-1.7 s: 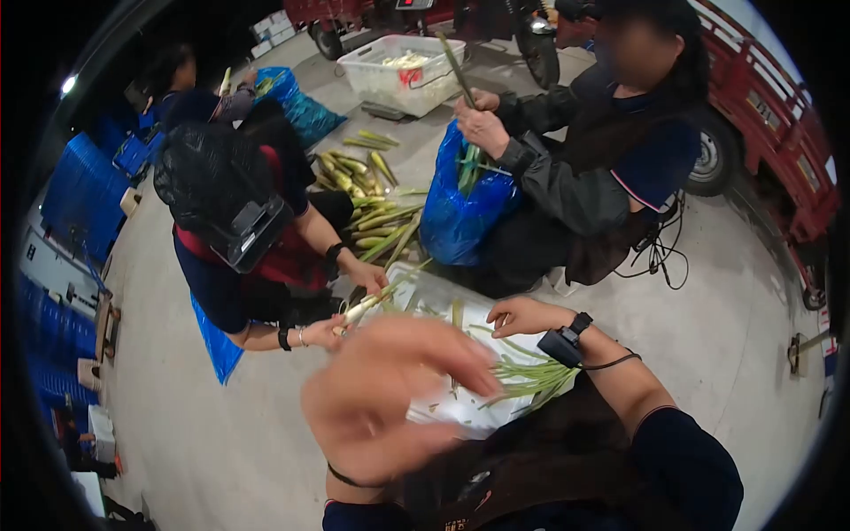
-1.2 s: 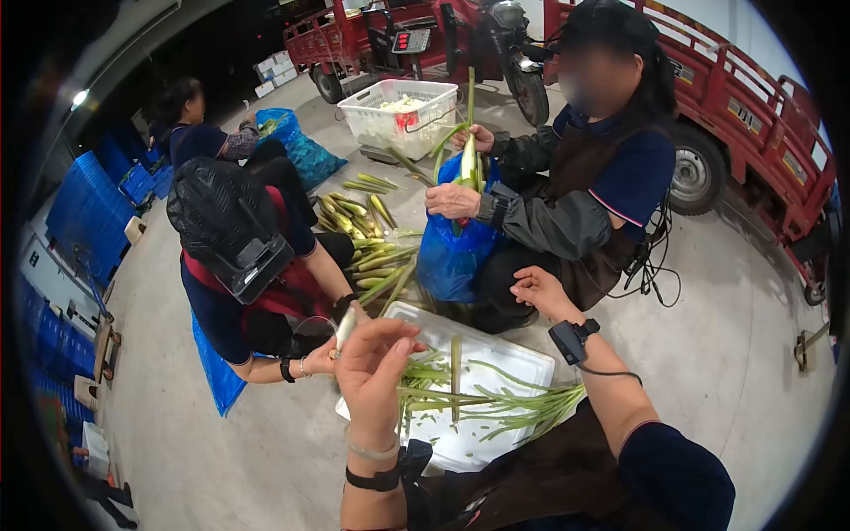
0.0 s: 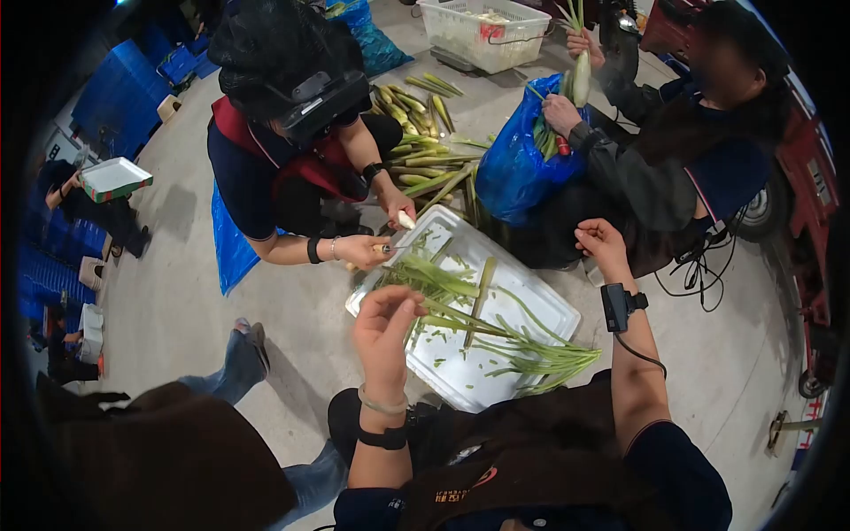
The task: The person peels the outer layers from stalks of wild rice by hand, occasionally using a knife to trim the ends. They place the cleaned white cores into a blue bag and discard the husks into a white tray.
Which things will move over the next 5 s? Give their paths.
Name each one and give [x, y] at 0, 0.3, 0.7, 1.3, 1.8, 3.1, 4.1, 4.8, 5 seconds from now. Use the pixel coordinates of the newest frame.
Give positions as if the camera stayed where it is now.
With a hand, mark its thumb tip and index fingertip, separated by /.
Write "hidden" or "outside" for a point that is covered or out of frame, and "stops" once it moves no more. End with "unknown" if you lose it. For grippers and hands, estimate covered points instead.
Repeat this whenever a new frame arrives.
wild rice stalk: hidden hidden hidden hidden hidden hidden hidden [484, 249] [505, 305]
left hand: [408, 302]/[405, 290] [434, 311]/[432, 299] [485, 320]/[486, 310] [516, 336]/[518, 326] [488, 319]/[490, 310] [495, 334]/[497, 323] [462, 367]/[460, 358] [473, 322]/[466, 300] [485, 313]/[475, 287]
right hand: [579, 232]/[580, 228] [578, 234]/[581, 229] [579, 234]/[581, 231] [578, 233]/[580, 231] [589, 207]/[594, 197] [503, 298]/[510, 276] [465, 227]/[467, 221] [519, 253]/[515, 253] [563, 239]/[555, 240]

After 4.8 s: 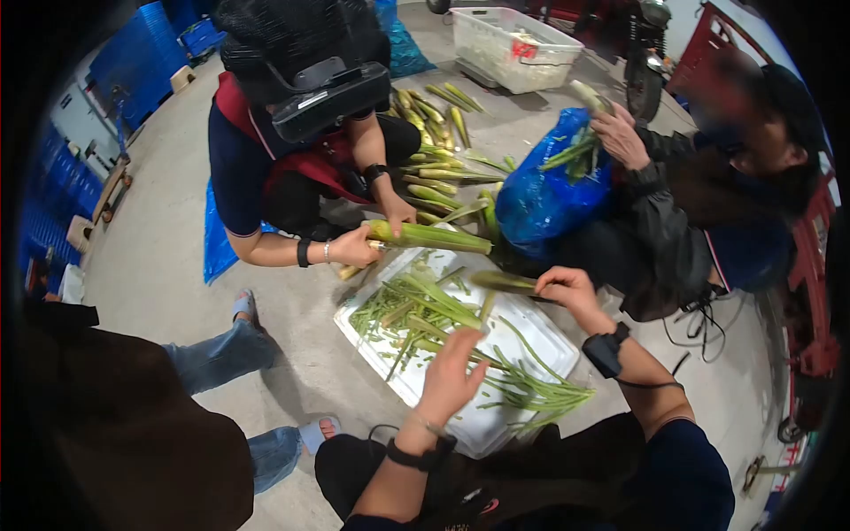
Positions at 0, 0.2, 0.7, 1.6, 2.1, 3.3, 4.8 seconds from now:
wild rice stalk: [505, 281] [526, 349] [489, 333] [500, 321] [526, 305] [507, 308] [514, 286]
left hand: [486, 361]/[482, 337] [499, 352]/[491, 323] [483, 347]/[491, 346] [483, 347]/[497, 347] [502, 355]/[493, 343] [480, 341]/[487, 342] [479, 327]/[492, 331]
right hand: [543, 290]/[539, 290] [603, 285]/[594, 285] [487, 329]/[486, 323] [507, 339]/[504, 322] [509, 344]/[515, 319] [506, 344]/[498, 340] [507, 355]/[510, 328]

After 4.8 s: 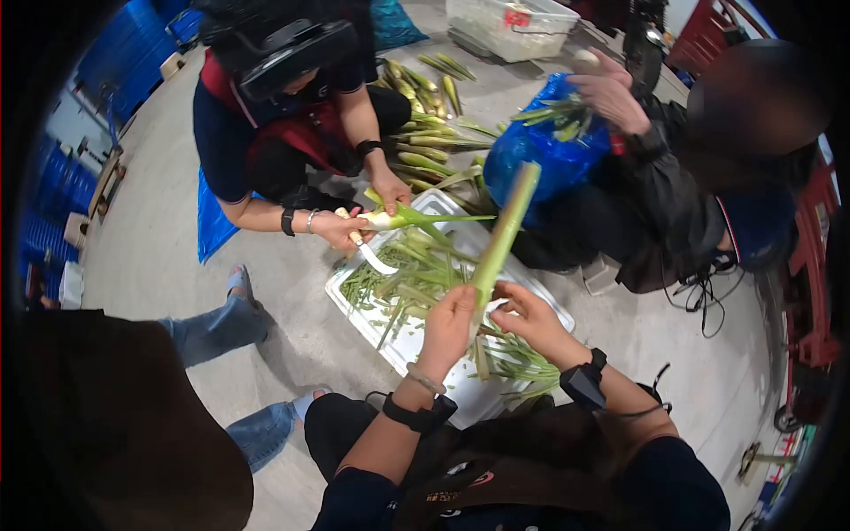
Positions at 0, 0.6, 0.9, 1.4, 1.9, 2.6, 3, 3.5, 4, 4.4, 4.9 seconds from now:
wild rice stalk: [499, 246] [515, 267] [526, 271] [512, 263] [521, 275] [508, 277] [467, 307] [428, 298] [487, 332] [452, 324] [441, 295]
left hand: [463, 287]/[478, 292] [483, 306]/[494, 321] [494, 324]/[492, 328] [496, 336]/[492, 327] [492, 319]/[484, 306] [487, 308]/[476, 298] [444, 286]/[462, 289] [403, 270]/[440, 281] [490, 308]/[501, 318] [452, 291]/[462, 300] [453, 294]/[446, 296]
right hand: [492, 317]/[497, 289] [505, 304]/[496, 290] [505, 310]/[497, 294] [497, 303]/[484, 294] [506, 293]/[493, 289] [505, 290]/[491, 291] [509, 300]/[489, 300] [525, 307]/[514, 323] [503, 307]/[499, 294] [499, 328]/[485, 316] [510, 394]/[506, 397]

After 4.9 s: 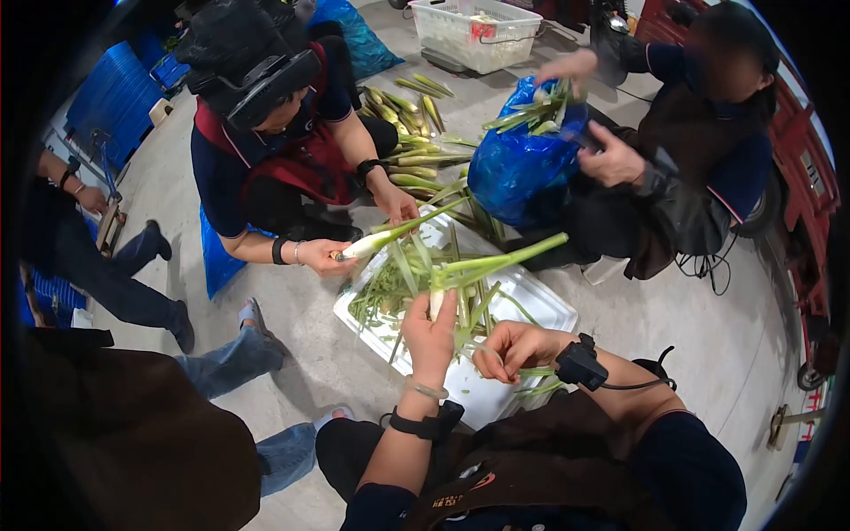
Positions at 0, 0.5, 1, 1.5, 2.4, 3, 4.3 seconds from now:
wild rice stalk: [437, 295] [469, 309] [432, 301] [476, 309] [440, 306] [464, 313] [454, 313]
left hand: [447, 292]/[442, 297] [479, 314]/[471, 304] [451, 303]/[432, 298] [487, 314]/[483, 304] [423, 283]/[448, 288] [453, 290]/[469, 287] [434, 284]/[450, 281]
right hand: [511, 377]/[507, 381] [495, 284]/[486, 287] [491, 312]/[492, 298] [495, 296]/[487, 282] [508, 285]/[495, 279] [478, 329]/[481, 314] [476, 328]/[472, 314]

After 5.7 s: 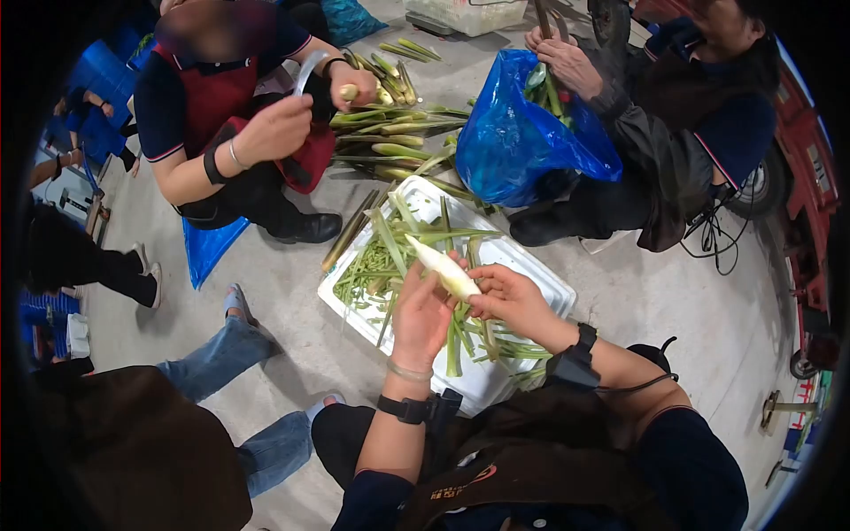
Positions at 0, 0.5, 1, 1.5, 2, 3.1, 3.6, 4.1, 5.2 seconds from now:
wild rice stalk: [446, 271] [452, 274] [458, 283] [460, 282] [439, 273] [438, 280] [452, 288] [445, 287] [447, 283]
left hand: [424, 272]/[436, 255] [455, 282]/[450, 259] [464, 294]/[457, 268] [459, 290]/[455, 268] [418, 272]/[423, 262] [414, 272]/[431, 266] [448, 286]/[447, 268] [436, 281]/[437, 270] [446, 286]/[445, 271]
right hand: [473, 305]/[468, 279] [480, 297]/[480, 276] [486, 298]/[484, 289] [493, 289]/[491, 285] [500, 305]/[495, 301] [508, 292]/[501, 291] [484, 298]/[482, 285] [477, 299]/[478, 286] [481, 292]/[480, 275]

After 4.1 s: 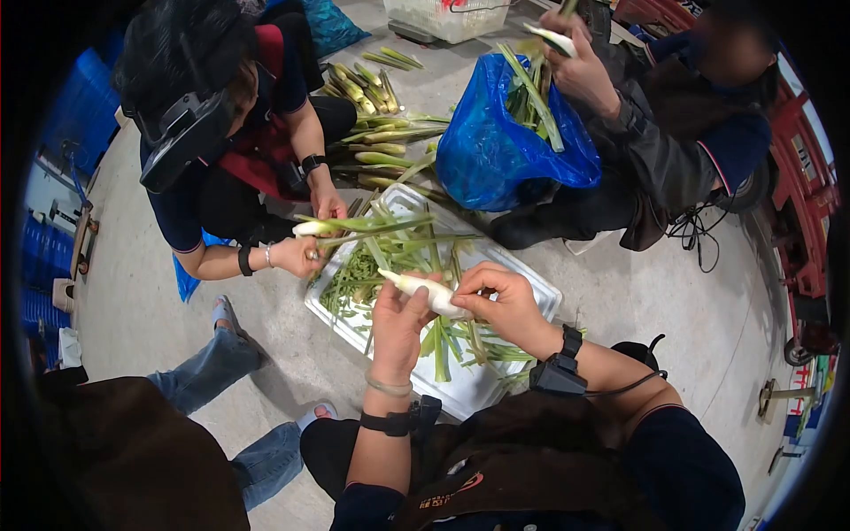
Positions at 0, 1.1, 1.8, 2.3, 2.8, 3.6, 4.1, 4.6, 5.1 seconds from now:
wild rice stalk: [426, 292] [429, 289] [421, 288] [425, 288] [418, 289] [451, 287] [524, 76] [538, 96] [531, 113]
left hand: [417, 287]/[419, 276] [428, 291]/[427, 276] [426, 288]/[426, 274] [430, 292]/[430, 275] [398, 280]/[416, 273] [418, 287]/[449, 284] [451, 289]/[454, 282] [440, 293]/[439, 283] [438, 297]/[437, 287]
right hand: [459, 303]/[459, 290] [462, 296]/[461, 280] [458, 300]/[460, 282] [458, 310]/[469, 301] [477, 314]/[478, 304] [452, 307]/[444, 265] [518, 100]/[534, 85] [526, 114]/[546, 106] [523, 134]/[541, 120]

